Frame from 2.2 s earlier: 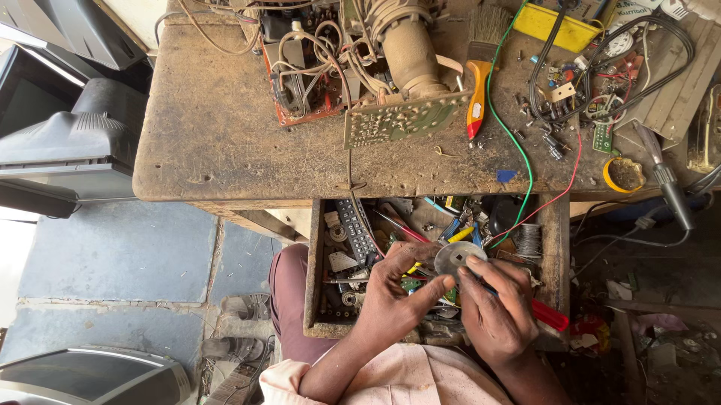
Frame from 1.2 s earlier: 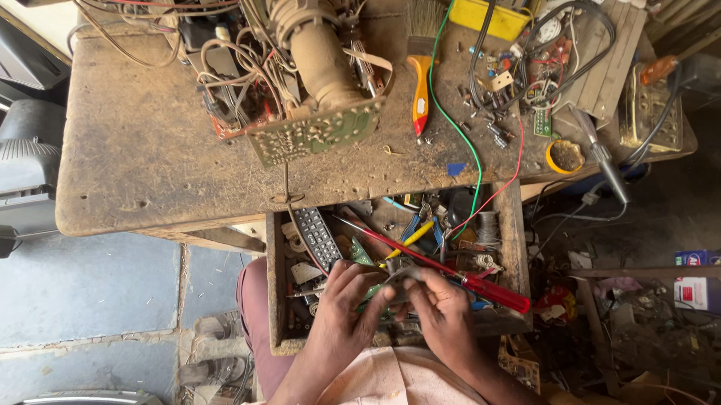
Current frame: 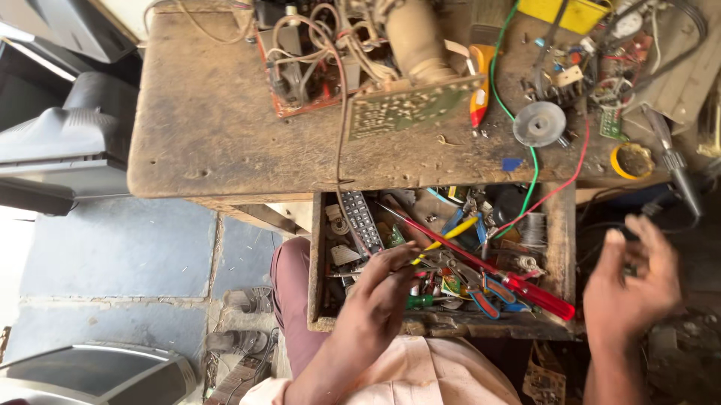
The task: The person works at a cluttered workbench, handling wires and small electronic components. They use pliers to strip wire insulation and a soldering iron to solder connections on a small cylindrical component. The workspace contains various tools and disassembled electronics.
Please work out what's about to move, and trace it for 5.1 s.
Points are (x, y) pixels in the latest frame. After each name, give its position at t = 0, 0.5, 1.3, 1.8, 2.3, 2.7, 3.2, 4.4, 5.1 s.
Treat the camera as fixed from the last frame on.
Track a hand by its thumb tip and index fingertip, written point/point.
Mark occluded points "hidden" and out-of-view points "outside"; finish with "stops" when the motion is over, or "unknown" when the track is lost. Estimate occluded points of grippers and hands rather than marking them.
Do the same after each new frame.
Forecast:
grey rubber anode cap: (539, 124) (539, 124) (539, 124) (514, 163) (345, 294) (294, 299) (314, 286) (327, 269) (328, 268)
dusty cable with red tip: (339, 180) (339, 180) (339, 180) (230, 231) (285, 208) (221, 264) (352, 221) (346, 218) (377, 198)
left hand: (411, 283)/(415, 270) (435, 282)/(441, 264) (422, 304)/(413, 273) (357, 313)/(273, 290) (345, 288)/(344, 271) (300, 292)/(298, 279) (312, 278)/(320, 256) (331, 265)/(338, 251) (332, 264)/(343, 248)
right hand: (614, 234)/(634, 223) (480, 279)/(485, 253) (553, 158)/(578, 144) (531, 184)/(538, 193) (377, 289)/(373, 265) (299, 309)/(276, 294) (395, 280)/(380, 271) (410, 280)/(402, 272) (405, 274)/(378, 271)

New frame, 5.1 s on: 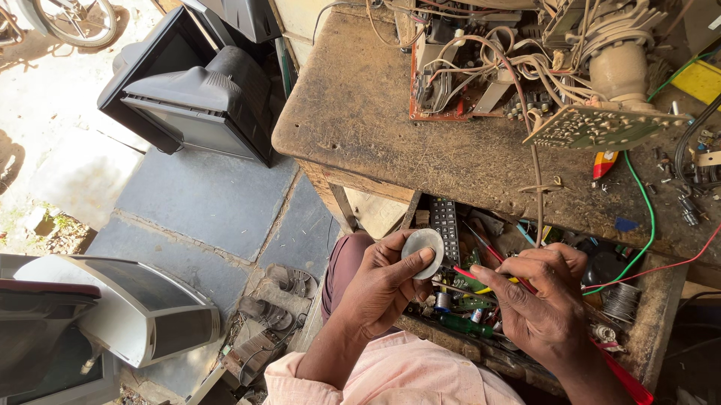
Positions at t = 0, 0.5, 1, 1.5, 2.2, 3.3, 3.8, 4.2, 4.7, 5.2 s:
grey rubber anode cap: (424, 252) (425, 258) (433, 260) (437, 262) (458, 264) (474, 252) (477, 250) (498, 244) (497, 248) (466, 253)
dusty cable with red tip: (540, 188) (540, 187) (532, 189) (524, 191) (522, 187) (487, 187) (488, 182) (485, 179) (466, 177) (484, 184)
left hand: (427, 250)/(437, 241) (431, 258)/(439, 254) (440, 258)/(446, 253) (443, 260)/(451, 260) (448, 255)/(462, 236) (459, 237)/(466, 251) (478, 246)/(471, 246) (520, 232)/(506, 246) (515, 236)/(500, 243) (460, 221)/(470, 242)
right hand: (490, 284)/(474, 269) (489, 285)/(471, 269) (482, 280)/(476, 260) (471, 275)/(469, 261) (476, 272)/(487, 239) (492, 259)/(492, 243) (481, 268)/(484, 236) (523, 249)/(509, 249) (495, 262)/(498, 235) (455, 271)/(498, 248)

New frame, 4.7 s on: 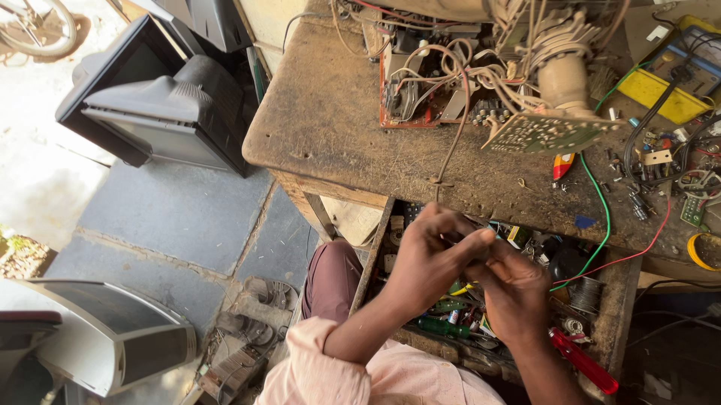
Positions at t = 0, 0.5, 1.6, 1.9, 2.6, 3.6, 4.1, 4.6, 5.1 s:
grey rubber anode cap: (470, 250) (441, 256) (409, 265) (408, 261) (397, 261) (406, 274) (404, 270) (401, 265) (408, 262)
dusty cable with red tip: (439, 182) (457, 188) (482, 197) (485, 197) (486, 200) (491, 193) (479, 193) stops
left hand: (485, 238)/(472, 245) (433, 225)/(444, 245) (371, 225)/(403, 246) (368, 224)/(399, 242) (362, 229)/(390, 245) (426, 299)/(414, 274) (427, 284)/(397, 282) (423, 280)/(424, 256) (430, 274)/(426, 267)
right hand: (470, 264)/(471, 238) (432, 274)/(471, 249) (427, 280)/(428, 275) (426, 273)/(427, 270) (426, 276)/(423, 267) (435, 275)/(428, 266) (427, 272)/(421, 265) (441, 270)/(432, 261) (441, 267)/(430, 258)

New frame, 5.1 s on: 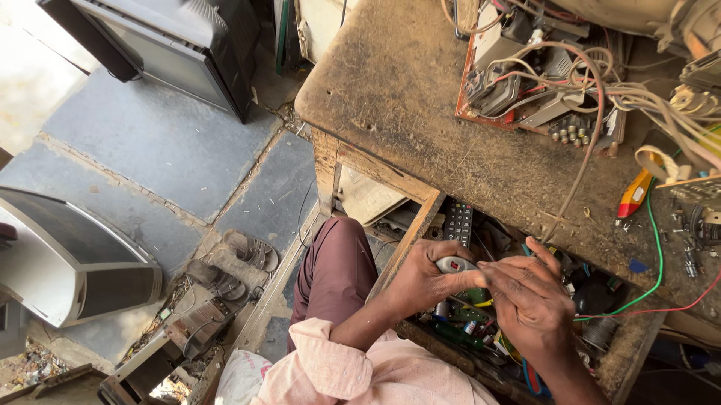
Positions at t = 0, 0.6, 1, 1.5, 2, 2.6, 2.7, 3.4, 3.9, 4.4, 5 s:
grey rubber anode cap: (455, 266) (455, 261) (455, 256) (454, 258) (456, 258) (456, 259) (455, 262) (464, 271) (460, 258) (479, 261) (519, 274)
dusty cable with red tip: (559, 218) (549, 211) (546, 211) (551, 217) (552, 211) (553, 213) (551, 215) (567, 222) (552, 222) (547, 215) (547, 201)
left hand: (483, 285)/(471, 274) (481, 283)/(469, 266) (481, 275)/(467, 262) (481, 270)/(465, 260) (487, 269)/(468, 269) (487, 270)/(469, 270) (487, 273)/(471, 271) (494, 297)/(483, 274) (494, 266)/(486, 260) (509, 267)/(496, 257) (526, 298)/(552, 270)
right hand: (491, 278)/(484, 267) (485, 273)/(481, 262) (476, 270)/(477, 259) (478, 264)/(484, 260) (486, 271)/(484, 257) (486, 271)/(484, 256) (491, 274)/(487, 256) (498, 281)/(497, 265) (487, 269)/(491, 259) (496, 268)/(495, 259) (536, 292)/(553, 281)

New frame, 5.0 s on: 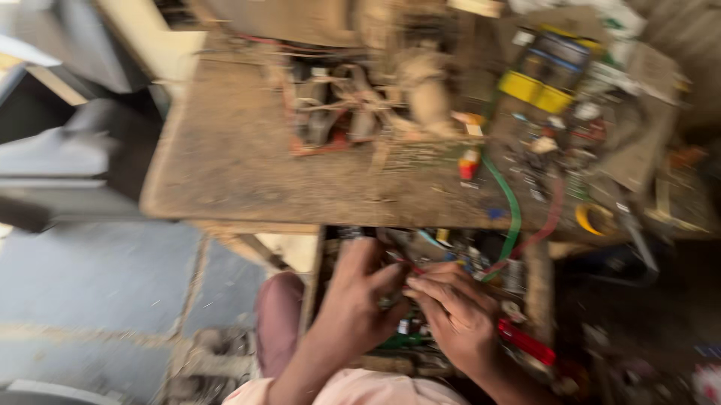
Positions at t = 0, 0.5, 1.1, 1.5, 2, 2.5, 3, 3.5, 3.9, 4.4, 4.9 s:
grey rubber anode cap: (396, 277) (425, 276) (417, 263) (418, 261) (423, 269) stops
blue and red handled wire stripper pliers: (479, 346) (479, 346) (497, 337) (509, 330) (480, 285) (490, 294) (472, 292) (466, 290) stops
left hand: (403, 297)/(404, 267) (440, 296)/(436, 253) (441, 275)/(433, 253) (444, 279)/(434, 258) (447, 285)/(437, 266) (452, 286)/(442, 264) (449, 288)/(445, 264) (446, 287)/(440, 266) stops
right hand: (412, 287)/(413, 274) (482, 269)/(479, 252) (460, 340)/(468, 307) (513, 308)/(496, 295) (479, 311)/(475, 297) (476, 315)/(474, 278) (463, 294)/(474, 262) (454, 289)/(461, 259) (452, 290)/(457, 261) (454, 289)/(458, 261) (453, 289)/(458, 269)

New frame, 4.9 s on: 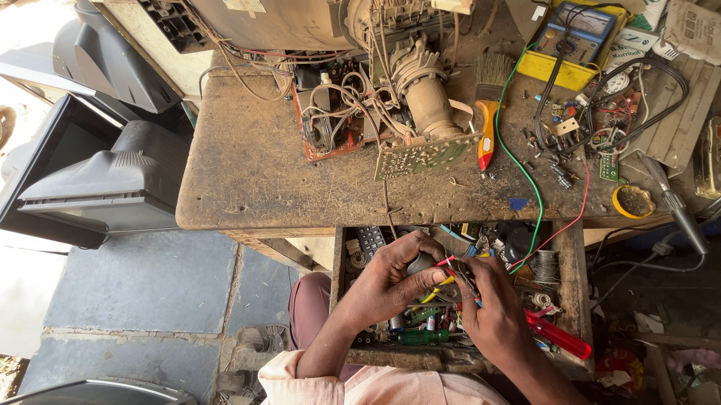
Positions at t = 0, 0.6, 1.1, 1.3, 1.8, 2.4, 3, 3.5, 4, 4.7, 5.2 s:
grey rubber anode cap: (421, 264) (420, 263) (408, 255) (400, 256) (396, 255) (410, 260) (416, 272) (416, 272) (424, 267) (430, 273) hidden
dusty cable with red tip: (388, 210) (388, 211) (391, 212) (392, 215) (395, 217) (385, 213) (367, 215) (366, 213) (362, 211) (370, 215) (368, 210)
blue and red handled wire stripper pliers: (467, 281) (465, 277) (455, 260) (446, 258) (438, 252) (449, 264) (460, 270) (459, 269) (462, 260) (475, 257) (468, 259)
left hand: (444, 278)/(440, 263) (444, 275)/(440, 259) (426, 262)/(428, 260) (410, 259)/(420, 257) (395, 252)/(411, 256) (430, 257)/(429, 239) (455, 278)/(437, 249) (455, 278)/(437, 251) (455, 266)/(439, 242) (466, 271)/(448, 252) (438, 262)/(441, 251)
right hand: (460, 282)/(463, 262) (458, 273)/(467, 260) (460, 262)/(459, 231) (454, 256)/(448, 228) (440, 254)/(445, 235) (450, 260)/(456, 240) (454, 273)/(465, 259) (456, 276)/(464, 259) (468, 273)/(475, 253) (475, 264)/(480, 246) (476, 270)/(477, 246)

